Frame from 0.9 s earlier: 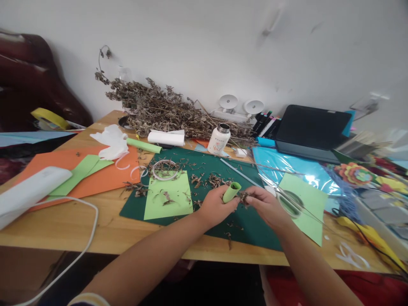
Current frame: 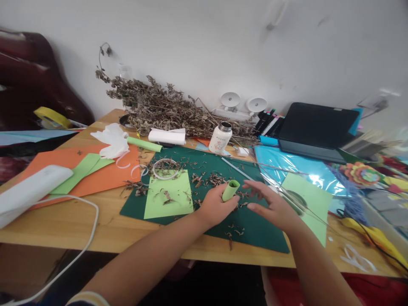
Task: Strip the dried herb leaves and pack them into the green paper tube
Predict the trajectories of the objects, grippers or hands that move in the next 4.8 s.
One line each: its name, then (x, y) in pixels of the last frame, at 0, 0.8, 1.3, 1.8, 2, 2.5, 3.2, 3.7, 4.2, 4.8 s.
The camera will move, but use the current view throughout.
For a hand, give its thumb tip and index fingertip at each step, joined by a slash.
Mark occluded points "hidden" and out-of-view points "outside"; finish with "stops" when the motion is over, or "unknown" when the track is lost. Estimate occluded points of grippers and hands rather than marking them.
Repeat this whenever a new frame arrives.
green paper tube: (229, 191) (232, 195) (231, 197) (233, 198) stops
pinch of dried herb leaves: hidden (276, 193) (238, 192) (240, 192) (241, 193) (240, 192) (242, 196) hidden hidden hidden
left hand: (236, 197)/(233, 199) (237, 202)/(233, 204) (240, 203)/(234, 206) (240, 206)/(236, 208) (240, 206)/(234, 208) (240, 205)/(235, 207) (241, 207)/(236, 209) (241, 207)/(241, 206) (242, 207)/(236, 209) (241, 207)/(235, 208)
right hand: (248, 202)/(242, 183) (259, 190)/(256, 189) (244, 191)/(241, 194) (252, 194)/(243, 190) (250, 194)/(248, 191) (247, 192)/(243, 195) (251, 195)/(244, 197) (247, 199)/(235, 199) (254, 210)/(240, 203) (249, 207)/(239, 201)

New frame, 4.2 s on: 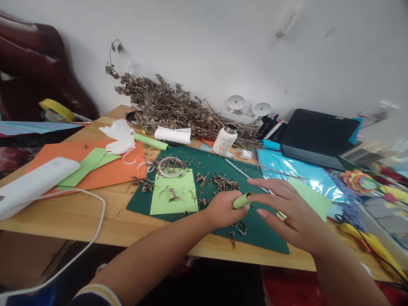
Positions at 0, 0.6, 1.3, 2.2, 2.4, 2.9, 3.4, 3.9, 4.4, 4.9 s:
green paper tube: (240, 202) (240, 201) (240, 198) (237, 195) (236, 195) (238, 196) (238, 197) (239, 201) (240, 203) (239, 199)
pinch of dried herb leaves: hidden hidden hidden hidden hidden (253, 197) (272, 190) (262, 194) (250, 196) (247, 193)
right hand: (262, 210)/(248, 203) (257, 207)/(247, 201) (262, 203)/(257, 199) (236, 209)/(244, 205) (237, 205)/(240, 205) (248, 195)/(244, 197) (259, 189)/(257, 190) (257, 192)/(250, 196) (259, 191)/(253, 196) (252, 190)/(243, 193)

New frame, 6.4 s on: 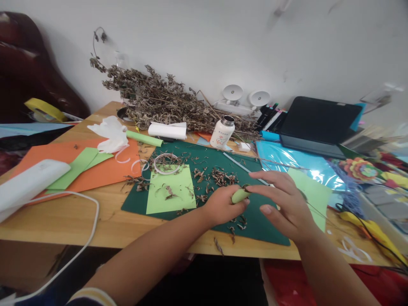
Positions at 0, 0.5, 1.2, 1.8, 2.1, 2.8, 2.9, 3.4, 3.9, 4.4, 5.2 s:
small clump of dried herb leaves: (240, 224) (240, 224) (240, 224) (240, 224) (240, 224) (240, 224) (240, 224) (240, 224) (231, 227) (224, 231) (216, 233)
right hand: (261, 204)/(248, 191) (256, 206)/(246, 192) (275, 183)/(259, 179) (242, 183)/(239, 189) (246, 186)/(243, 184) (268, 200)/(259, 192) (258, 222)/(258, 208) (229, 245)/(246, 213) (213, 256)/(221, 221) (221, 254)/(226, 220) (223, 240)/(216, 234)

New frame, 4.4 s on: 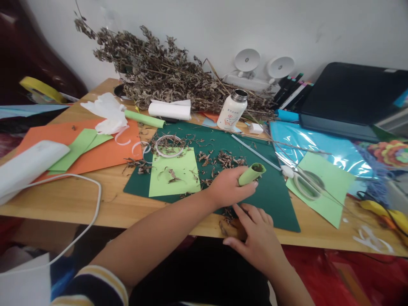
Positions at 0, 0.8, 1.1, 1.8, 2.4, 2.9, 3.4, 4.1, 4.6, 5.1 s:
small clump of dried herb leaves: (229, 217) (221, 220) (220, 219) (239, 196) (262, 168) (262, 170) (260, 171) (261, 171) stops
right hand: (225, 237)/(231, 205) (227, 224)/(221, 218) (227, 224)/(221, 221) (290, 182)/(296, 183) (266, 171)/(264, 168) (266, 176)/(253, 163) (271, 179)/(272, 152) (282, 173)/(288, 170) (272, 175)/(268, 174) (280, 175)/(275, 161)

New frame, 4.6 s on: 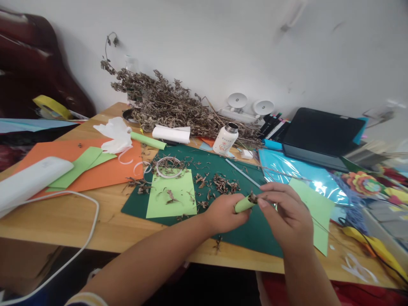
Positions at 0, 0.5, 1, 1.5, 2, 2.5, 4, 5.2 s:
green paper tube: (244, 204) (245, 204) (244, 205) (243, 206) (243, 204) (242, 205) (232, 198) (239, 209)
small clump of dried herb leaves: (253, 198) (254, 198) (252, 199) (251, 199) (252, 198) hidden (242, 180) (247, 208)
left hand: (248, 212)/(246, 212) (248, 212)/(245, 213) (248, 213)/(246, 212) (248, 213)/(246, 212) (248, 213)/(244, 214) (249, 212)/(247, 211) (247, 207)/(238, 205) (246, 217)/(242, 218)
right hand: (262, 201)/(259, 200) (268, 201)/(263, 188) (258, 203)/(252, 200) (255, 208)/(249, 203) (260, 203)/(258, 196) (254, 202)/(250, 199) (256, 181)/(246, 168) (271, 216)/(266, 205)

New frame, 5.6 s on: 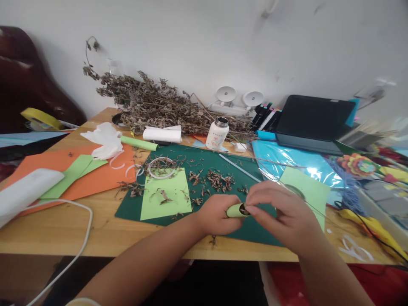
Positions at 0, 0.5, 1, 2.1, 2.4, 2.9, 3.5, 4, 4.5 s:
green paper tube: (235, 211) (236, 210) (237, 209) (237, 211) (235, 208) (215, 186) (219, 199) (227, 205) (234, 204)
left hand: (239, 217)/(235, 216) (245, 217)/(238, 217) (246, 217)/(238, 216) (247, 217)/(240, 216) (245, 216)/(238, 215) (229, 186)/(224, 188) (227, 186)/(225, 191) (240, 210)/(235, 209) (241, 215)/(232, 214)
right hand: (250, 206)/(248, 209) (250, 214)/(239, 212) (260, 222)/(247, 208) (262, 215)/(247, 213) (261, 216)/(244, 211) (235, 208)/(232, 205) (241, 173)/(241, 174) (230, 173)/(230, 175) (248, 191)/(245, 196)

